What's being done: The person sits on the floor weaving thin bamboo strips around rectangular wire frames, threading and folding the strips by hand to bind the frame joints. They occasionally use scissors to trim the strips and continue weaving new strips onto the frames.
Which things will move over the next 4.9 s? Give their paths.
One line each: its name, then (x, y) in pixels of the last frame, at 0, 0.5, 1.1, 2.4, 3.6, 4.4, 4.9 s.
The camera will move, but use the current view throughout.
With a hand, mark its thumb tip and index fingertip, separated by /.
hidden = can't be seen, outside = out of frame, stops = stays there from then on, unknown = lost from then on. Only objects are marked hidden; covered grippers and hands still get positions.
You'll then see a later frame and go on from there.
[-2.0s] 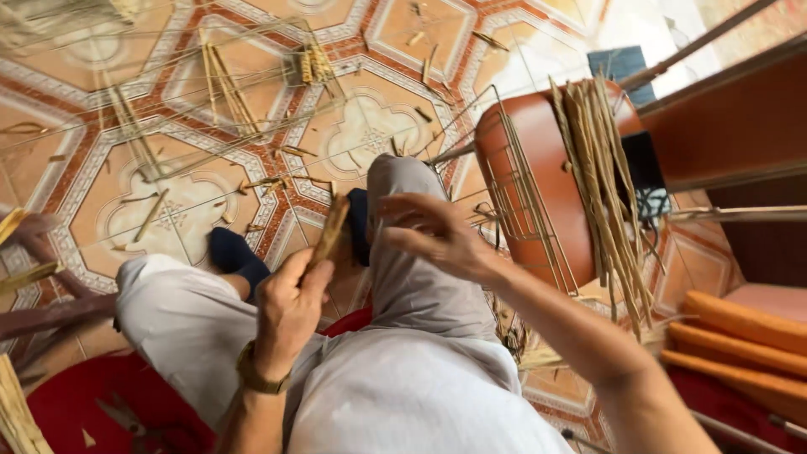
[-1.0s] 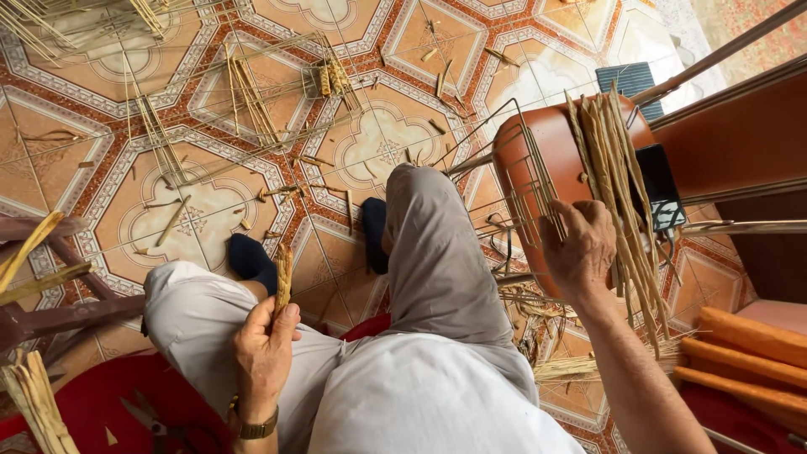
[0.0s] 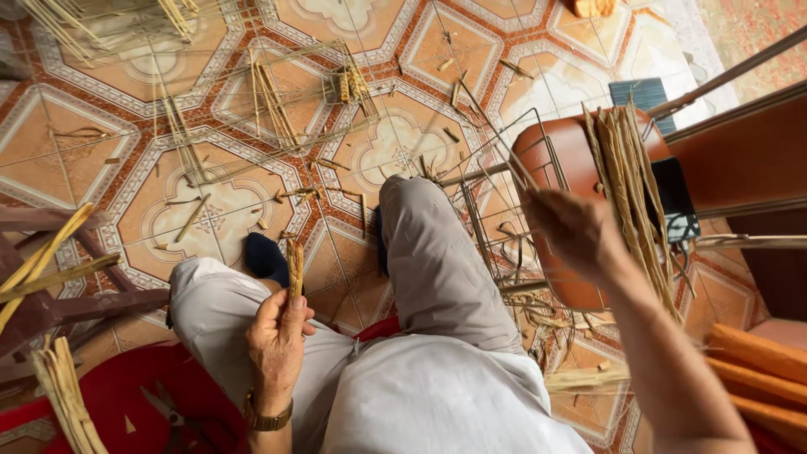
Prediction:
rectangular wire frame: (492, 195) (407, 113) (320, 270) (325, 221) (320, 219) stops
flat dried weaving strip: (295, 269) (259, 286) (261, 275) (195, 285) (298, 217) (338, 242) (361, 245)
left hand: (298, 300)/(299, 289) (263, 317)/(264, 306) (269, 326)/(260, 304) (251, 209)/(278, 192) (325, 157)/(322, 152) (333, 184)/(332, 162) (335, 192)/(315, 171)
right hand: (531, 210)/(525, 201) (474, 62)/(469, 46) (365, 215)/(350, 205) (368, 204)/(364, 160) (345, 189)/(334, 172) (344, 183)/(334, 172) (343, 187)/(329, 163)

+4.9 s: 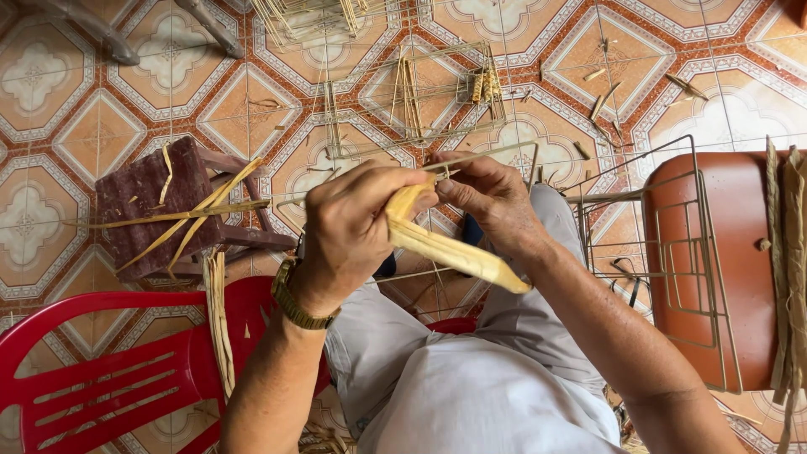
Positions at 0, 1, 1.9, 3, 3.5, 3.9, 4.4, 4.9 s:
flat dried weaving strip: (448, 248) (498, 135) (481, 290) (413, 95) (417, 88) (427, 85) (431, 81) (501, 224)
left hand: (434, 196)/(420, 173) (443, 173)/(428, 154) (426, 219)/(425, 209) (437, 147)/(432, 145) (441, 145)/(432, 153) (442, 134)/(436, 142) (446, 128)/(435, 152) (446, 216)/(459, 192)
right hand: (445, 187)/(438, 161) (449, 183)/(436, 168) (451, 184)/(440, 170) (454, 185)/(441, 171) (452, 190)/(447, 177) stops

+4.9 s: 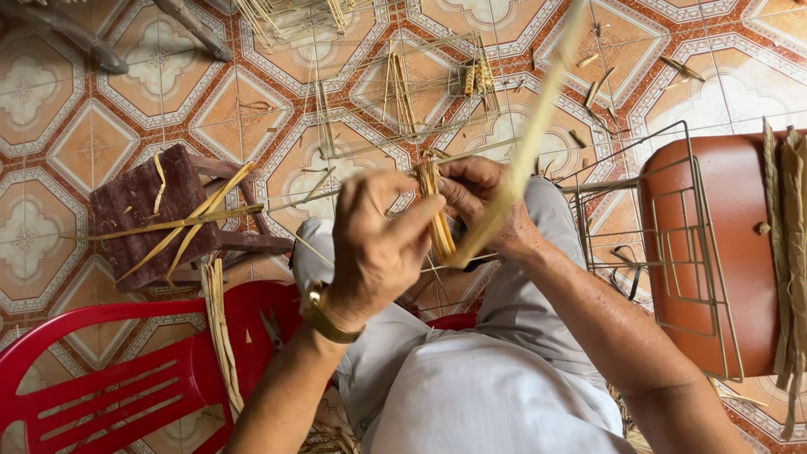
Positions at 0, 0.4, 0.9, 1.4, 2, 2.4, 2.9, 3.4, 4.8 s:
rectangular wire frame: (406, 206) (406, 210) (405, 215) (406, 216) (401, 217) (399, 223) (404, 222) (403, 218) (402, 207)
flat dried weaving strip: (489, 221) (483, 268) (418, 334) (341, 278) (344, 278) (369, 282) (348, 249) (377, 205) (397, 175)
left hand: (432, 216)/(442, 193) (431, 246)/(419, 212) (400, 283)/(400, 281) (319, 323)/(317, 322) (295, 348)/(290, 327) (318, 379)/(315, 366) (316, 331)/(309, 308) (366, 247)/(348, 242) (220, 78)/(213, 70)
right hand: (440, 186)/(436, 176) (438, 188)/(432, 177) (438, 193)/(426, 171) (438, 178)/(426, 167) (470, 203)/(467, 195) (428, 194)/(416, 165) (430, 180)/(430, 157) (430, 178)/(432, 160) (441, 169)/(440, 157)

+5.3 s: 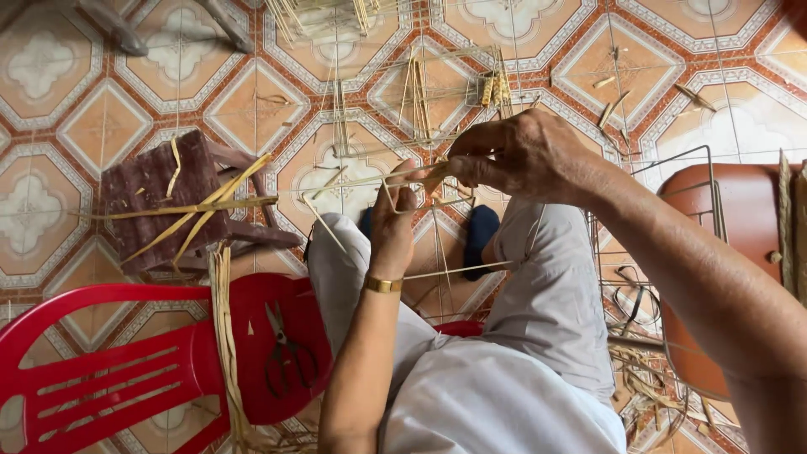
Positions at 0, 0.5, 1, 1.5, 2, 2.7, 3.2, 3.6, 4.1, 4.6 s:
flat dried weaving strip: (429, 179) (458, 174) (480, 194) (475, 202) (471, 194) (414, 322) (477, 318) (475, 313) (461, 244) (457, 97)
left hand: (413, 188)/(417, 170) (467, 191)/(473, 188) (412, 208)/(417, 213) (477, 191)/(474, 181) (482, 211)/(482, 214) (372, 437)/(401, 383) (443, 299)/(461, 307) (444, 292)/(462, 308) (465, 205)/(437, 192) outside/(437, 33)
right hand: (452, 171)/(452, 158) (477, 165)/(473, 163) (465, 166)/(459, 153) (464, 156)/(468, 174) (470, 154)/(457, 157) (481, 167)/(452, 152) (472, 174)/(452, 151) (474, 171)/(454, 140) (447, 168)/(464, 173) (460, 208)/(455, 185)

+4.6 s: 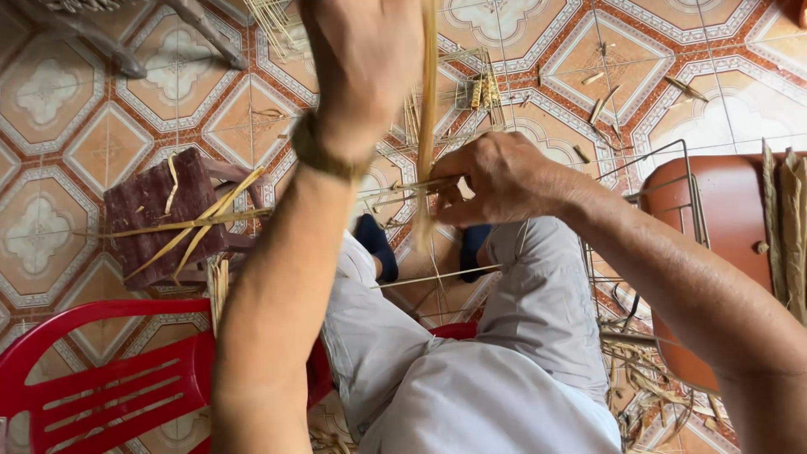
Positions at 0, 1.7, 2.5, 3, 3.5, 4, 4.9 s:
rectangular wire frame: (422, 224) (419, 213) (413, 208) (423, 210) (426, 212) stops
flat dried weaving strip: (427, 113) hidden (401, 283) (346, 146) (381, 193) (376, 236) (412, 164)
right hand: (441, 220)/(436, 197) (451, 200)/(442, 186) (445, 180)/(432, 182) (462, 177)/(446, 184) (460, 182)/(442, 185) (460, 183)/(441, 185) (476, 190)/(434, 170)

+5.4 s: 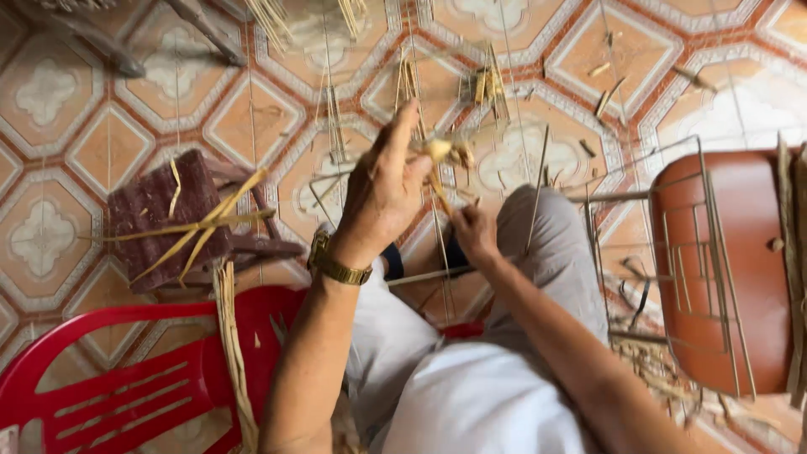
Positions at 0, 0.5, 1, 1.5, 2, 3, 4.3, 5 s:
rectangular wire frame: (432, 208) (440, 209) (426, 209) (438, 215) (438, 208) (434, 225) (429, 223) (435, 217)
flat dried weaving strip: (441, 189) (467, 166) (467, 159) (468, 172) (467, 164) (462, 193) (407, 304) (446, 269)
left hand: (428, 163)/(415, 112) (443, 159)/(450, 147) (452, 154)/(451, 163) (452, 167)/(455, 163) (458, 160)/(462, 162) (473, 209)/(465, 206) (410, 421)/(408, 369) (439, 250)/(450, 263)
right hand: (453, 213)/(454, 218) (492, 209)/(489, 173) (506, 150)/(511, 146) (461, 178)/(448, 165) (469, 182)/(463, 181) (485, 177)/(473, 148) (452, 164)/(441, 164) (458, 152)/(448, 159)

